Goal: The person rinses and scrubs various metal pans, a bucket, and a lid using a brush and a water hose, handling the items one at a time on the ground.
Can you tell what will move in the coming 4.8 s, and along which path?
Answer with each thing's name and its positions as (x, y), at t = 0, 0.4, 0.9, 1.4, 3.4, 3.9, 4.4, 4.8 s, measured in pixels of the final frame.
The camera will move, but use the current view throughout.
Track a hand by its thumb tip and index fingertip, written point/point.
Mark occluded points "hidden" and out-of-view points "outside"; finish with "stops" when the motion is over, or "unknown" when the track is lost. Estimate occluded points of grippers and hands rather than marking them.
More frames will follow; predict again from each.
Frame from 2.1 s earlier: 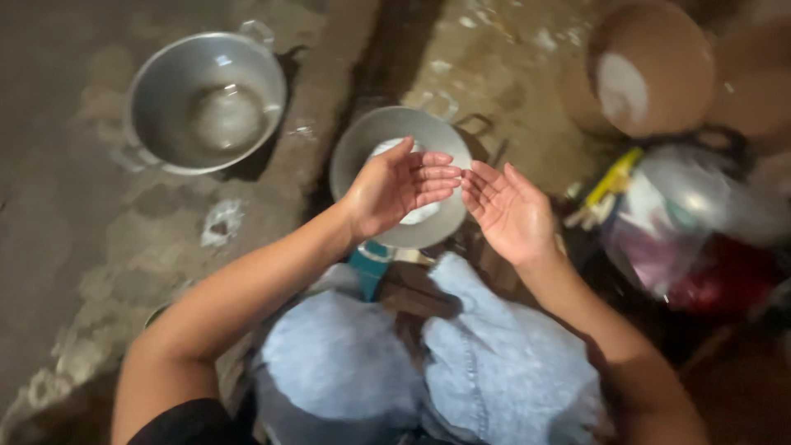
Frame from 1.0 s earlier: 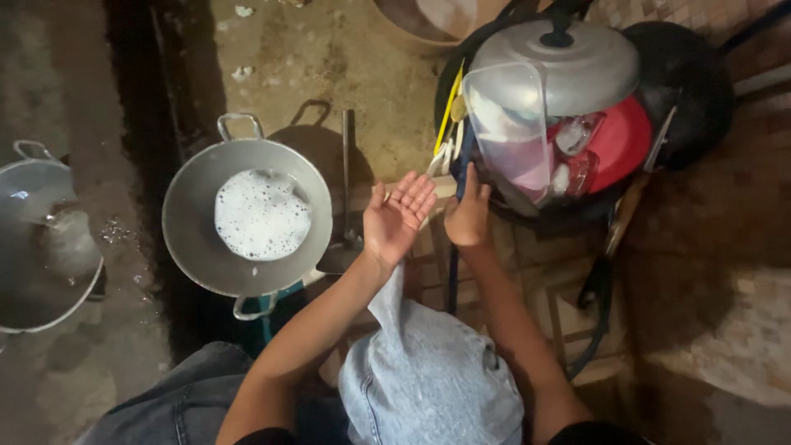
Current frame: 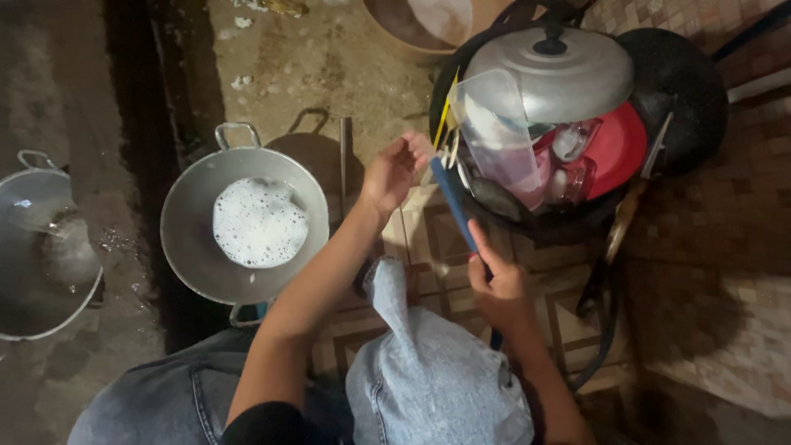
blue water hose: (457, 210) (424, 222) (428, 203) (419, 207) (501, 219) (501, 214) (497, 215) (465, 185)
left hand: (400, 139)/(412, 135) (397, 124)/(402, 117) (400, 150)/(414, 178) (420, 176)/(426, 183) (484, 128)/(535, 152) (482, 127)/(533, 154) (472, 131)/(525, 153) (412, 139)/(464, 139)
right hand: (475, 258)/(475, 222) (445, 266)/(442, 230) (439, 253)/(442, 217) (419, 99)/(409, 89) unknown

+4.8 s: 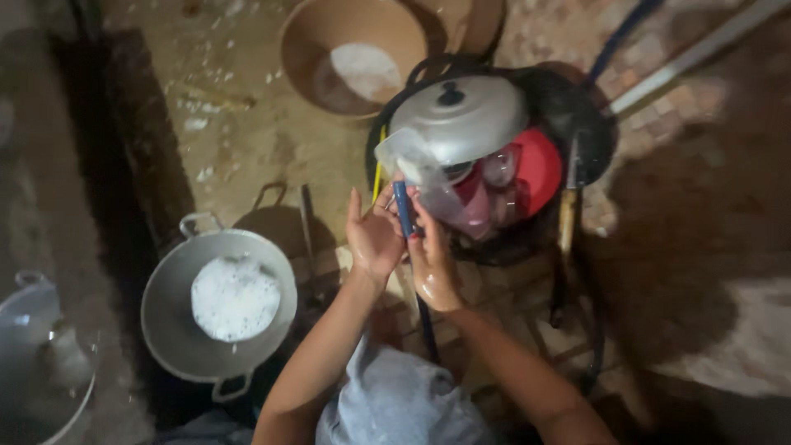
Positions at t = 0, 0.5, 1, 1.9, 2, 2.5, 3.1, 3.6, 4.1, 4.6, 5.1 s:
small metal wok with blackened center: (219, 305) (219, 305) (219, 305) (215, 286) (206, 284) (181, 239) (253, 210) (268, 222) (265, 224) (260, 218) (265, 212)
blue water hose: (407, 220) (370, 248) (336, 270) (333, 274) (334, 269) (336, 248) (334, 239) (319, 244) (304, 238) (303, 235) (325, 246)
left hand: (353, 190)/(399, 181) (319, 242)/(320, 230) (323, 266)/(302, 254) (317, 251)/(292, 234) (319, 254)/(285, 231) (320, 247)/(278, 211) (263, 229)/(274, 230) (260, 248)/(276, 254) (257, 253)/(273, 253) (274, 243)/(271, 235) (263, 250)/(246, 239)
right hand: (415, 234)/(418, 204) (380, 259)/(367, 238) (352, 274)/(336, 261) (350, 279)/(333, 267) (351, 277)/(334, 263) (354, 260)/(337, 241) (351, 251)/(331, 228) (342, 257)/(319, 233) (326, 253)/(306, 227) (324, 248)/(304, 223) (345, 261)/(328, 236)

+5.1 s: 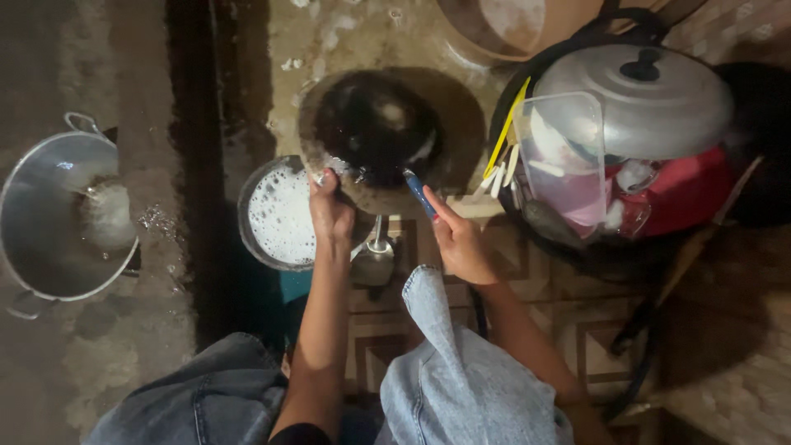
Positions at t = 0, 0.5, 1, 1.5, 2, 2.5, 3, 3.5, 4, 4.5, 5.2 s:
small metal wok with blackened center: (372, 138) (364, 146) (371, 143) (415, 84) (409, 117) (386, 128) (396, 127) (401, 125) (406, 110) (412, 110) (419, 103)
blue water hose: (421, 197) (433, 194) (432, 185) (448, 186) (440, 201) (450, 198) (413, 210) (453, 192) (450, 198) (472, 206) (471, 212)
left hand: (337, 174)/(320, 155) (302, 182)/(306, 164) (308, 174)/(320, 161) (402, 147)/(394, 136) (411, 180)/(421, 173) (391, 199)/(397, 194) (387, 207)/(389, 200) (439, 190)/(433, 164) (420, 201)/(412, 194) (436, 199)/(455, 180) (430, 189)/(439, 168)
right hand: (437, 221)/(429, 187) (449, 218)/(441, 185) (450, 211)/(440, 177) (463, 215)/(456, 174) (457, 221)/(446, 190) (461, 221)/(455, 189) (428, 229)/(417, 199) (454, 217)/(461, 183) (452, 222)/(458, 185) (478, 227)/(477, 198) (480, 235)/(477, 201)

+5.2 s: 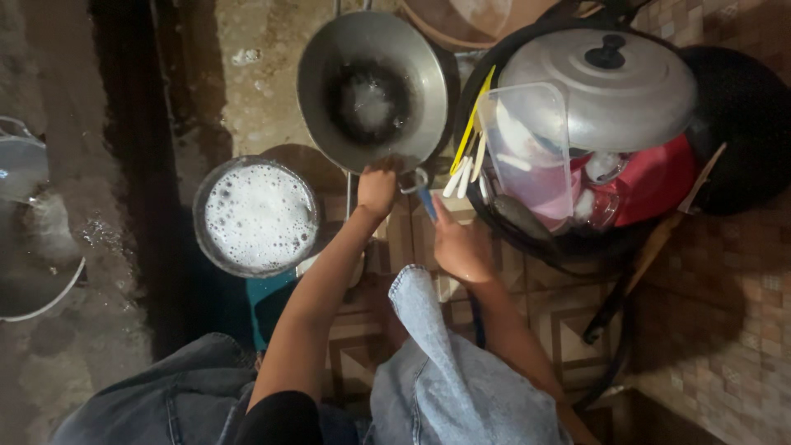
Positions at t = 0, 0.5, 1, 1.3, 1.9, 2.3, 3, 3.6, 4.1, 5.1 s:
small metal wok with blackened center: (373, 94) (370, 107) (340, 131) (370, 149) (370, 139) (381, 132) (338, 121) (336, 146) (353, 117) (355, 107)
blue water hose: (429, 206) (414, 212) (411, 210) (402, 226) (408, 226) (399, 248) (447, 202) (404, 225) (401, 189) (393, 185)
left hand: (391, 183)/(399, 161) (376, 180)/(383, 178) (348, 217)/(350, 214) (358, 225)/(372, 219) (361, 234)/(360, 230) (368, 229)/(369, 228) (341, 232)/(350, 220) (353, 198)/(351, 185) (354, 159)/(346, 133) (306, 150)/(288, 151)
right hand: (440, 230)/(435, 194) (420, 242)/(422, 204) (429, 234)/(417, 200) (427, 247)/(408, 215) (430, 251)/(413, 212) (427, 272)/(404, 231) (462, 232)/(453, 191) (430, 259)/(414, 212) (427, 232)/(413, 181) (418, 226)/(405, 177)

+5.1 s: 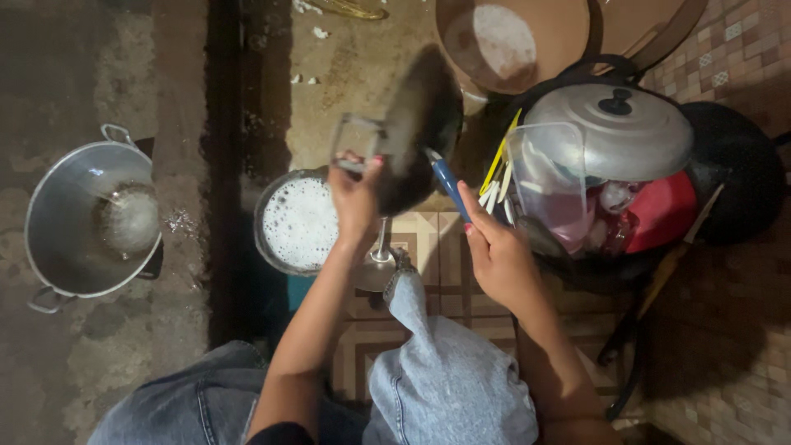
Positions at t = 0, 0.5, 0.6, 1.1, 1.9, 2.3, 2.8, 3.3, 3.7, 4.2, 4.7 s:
small metal wok with blackened center: (418, 130) (419, 133) (409, 134) (396, 121) (395, 154) (392, 160) (372, 154) (381, 167) (383, 175) (359, 176) (340, 191)
blue water hose: (451, 190) (465, 212) (480, 209) (474, 210) (425, 148) (384, 197) (440, 215) (471, 198) (463, 196) (456, 179) (441, 216)
left hand: (373, 163)/(358, 162) (425, 186)/(418, 173) (413, 195)/(410, 184) (389, 224)/(395, 217) (388, 248)/(394, 239) (386, 253)/(393, 240) (379, 230)/(390, 212) (383, 180)/(373, 159) (362, 154)/(341, 147) (324, 183)/(296, 182) (338, 213)/(320, 213)
right hand: (469, 227)/(463, 184) (486, 246)/(478, 202) (497, 240)/(488, 198) (491, 235)/(482, 200) (441, 175)/(429, 134) (411, 215)/(388, 182) (463, 239)/(443, 202) (488, 231)/(474, 190) (480, 226)/(466, 189) (461, 199)/(457, 183) (427, 199)/(432, 195)

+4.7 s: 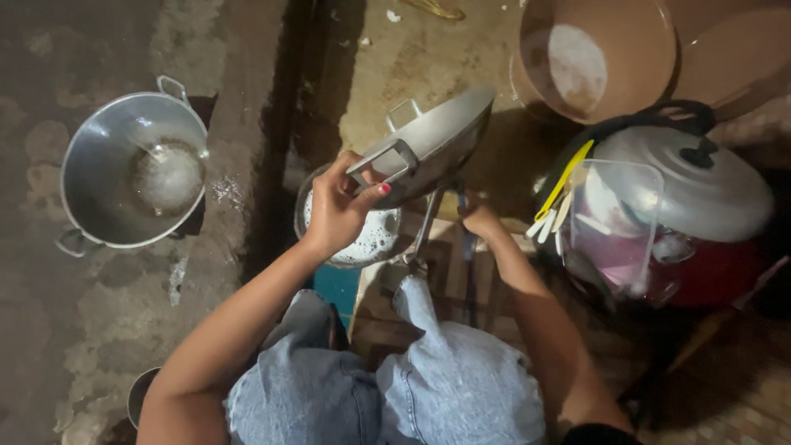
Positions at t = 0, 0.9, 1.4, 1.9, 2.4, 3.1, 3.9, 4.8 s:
small metal wok with blackened center: (426, 148) (393, 178) (278, 111) (123, 166) (148, 186) (161, 192) (153, 174) (153, 174)
blue water hose: (466, 222) (451, 232) stops
left hand: (386, 188)/(369, 184) (330, 233)/(314, 222) (111, 273)/(139, 226) (105, 292)/(100, 266) (161, 261)/(145, 249) (170, 255)/(156, 249) (152, 260)/(154, 256) (257, 147)/(299, 137)
right hand: (455, 204)/(460, 201) (418, 211)/(423, 177) (302, 202)/(293, 202) (150, 229)/(142, 231) (155, 219)/(139, 204) (139, 213)/(134, 204) (151, 205)/(143, 197) (385, 156)/(375, 153)

